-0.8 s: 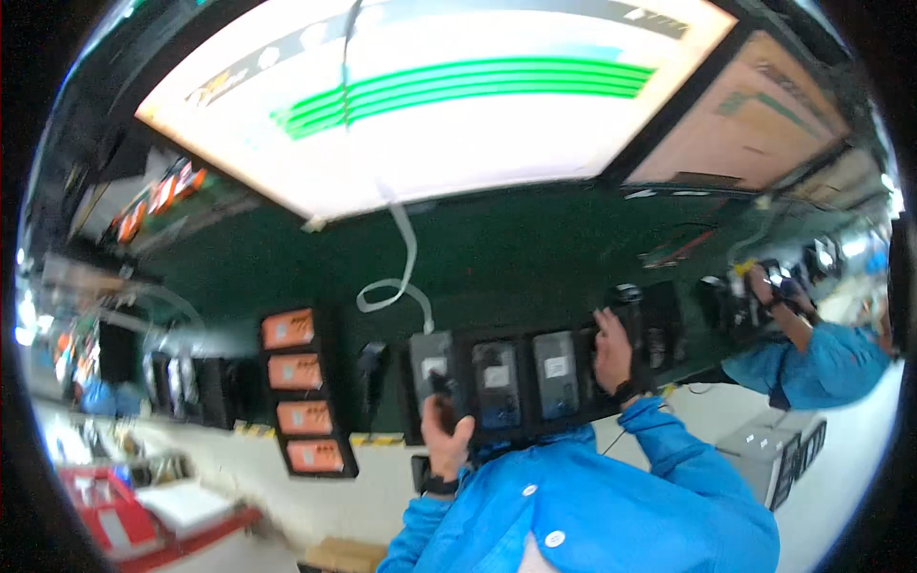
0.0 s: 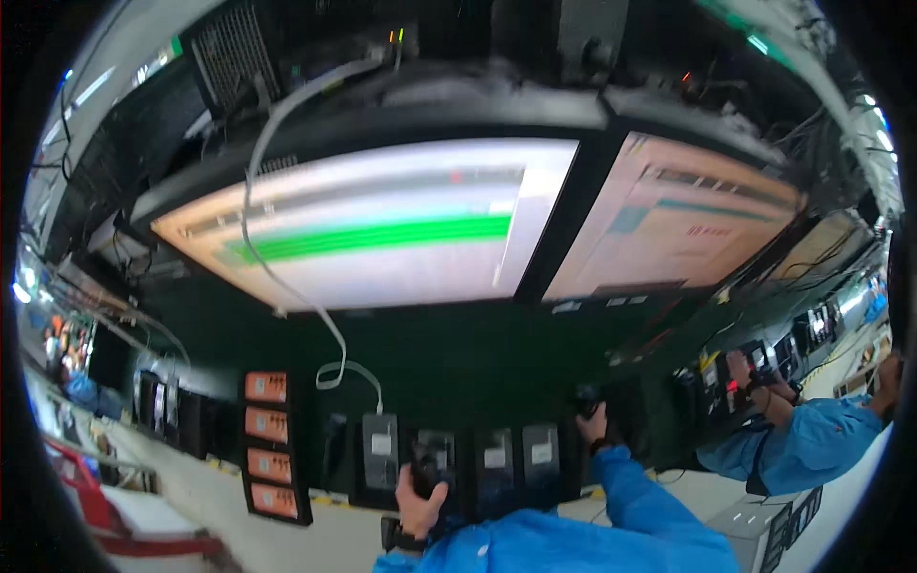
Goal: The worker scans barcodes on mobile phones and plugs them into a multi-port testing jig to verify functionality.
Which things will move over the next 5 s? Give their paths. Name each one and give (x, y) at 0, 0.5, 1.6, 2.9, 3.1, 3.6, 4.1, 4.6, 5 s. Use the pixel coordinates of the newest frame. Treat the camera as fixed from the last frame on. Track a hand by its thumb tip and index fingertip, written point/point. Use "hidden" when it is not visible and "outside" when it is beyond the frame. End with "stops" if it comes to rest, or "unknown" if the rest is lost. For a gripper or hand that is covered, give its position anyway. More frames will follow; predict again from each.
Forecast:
dark glossy smartphone: (424, 470) (437, 465) (476, 444) (457, 475) (423, 477) (352, 494) (337, 470) (328, 455) (345, 443)
black barcode scanner: (586, 401) (527, 468) (579, 412) hidden hidden hidden hidden hidden hidden
white USB cable: (342, 358) (342, 358) (342, 358) (342, 358) (342, 358) (342, 358) (337, 381) (317, 440) (393, 464)
thin black cable: hidden hidden hidden (516, 391) (501, 364) (495, 383) stops
gray smartphone with white label: (494, 464) (494, 464) (494, 464) (501, 472) (495, 439) stops
left hand: (444, 487)/(421, 466) (456, 483)/(438, 464) (489, 456)/(478, 445) (456, 508)/(478, 474) (423, 507)/(440, 477) (347, 512)/(366, 482) (344, 485)/(341, 467) (334, 462)/(333, 454) (355, 462)/(348, 440)
right hand: (574, 415)/(589, 403) (530, 497)/(541, 473) (575, 417)/(585, 414) (505, 440)/(507, 436) (495, 394)/(500, 386) (402, 420)/(411, 397) (385, 395)/(396, 396) (395, 420)/(395, 413) (466, 445)/(457, 439)

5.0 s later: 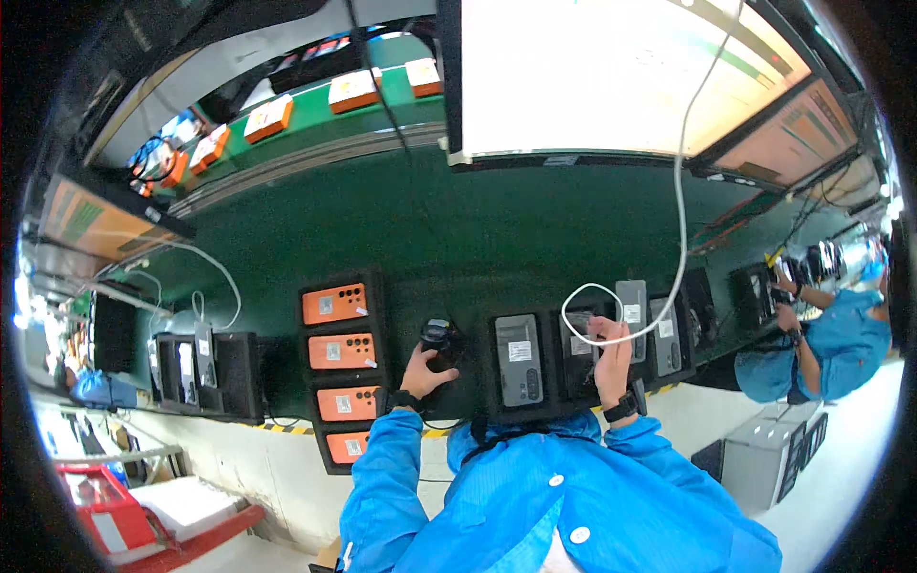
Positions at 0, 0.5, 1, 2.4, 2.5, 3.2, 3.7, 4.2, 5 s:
dark glossy smartphone: (437, 355) (423, 372) (561, 407) (427, 369) (426, 364) (431, 374) (478, 395) (490, 396) (483, 401)
black barcode scanner: (440, 337) (425, 340) (579, 364) (418, 345) (414, 343) (431, 336) stops
white USB cable: (645, 329) (649, 288) (630, 286) (604, 287) (601, 288) (633, 305) (605, 262) (597, 276) (607, 302)
gray smartphone with white label: (579, 351) (579, 351) (579, 351) (573, 355) (572, 354) (594, 362) (591, 370) (596, 375) (584, 356)
left hand: (455, 375)/(436, 352) (437, 391)/(424, 369) (576, 440)/(553, 410) (443, 391)/(420, 362) (442, 385)/(423, 361) (449, 387)/(435, 375) (503, 413)/(477, 395) (516, 412)/(493, 396) (509, 416)/(478, 397)
right hand: (617, 327)/(598, 324) (625, 321)/(610, 324) (617, 326)/(603, 329) (572, 350)/(588, 323) (572, 348)/(587, 323) (617, 310)/(602, 324) (599, 335)/(591, 331) (604, 350)/(597, 349) (595, 315)/(591, 312)

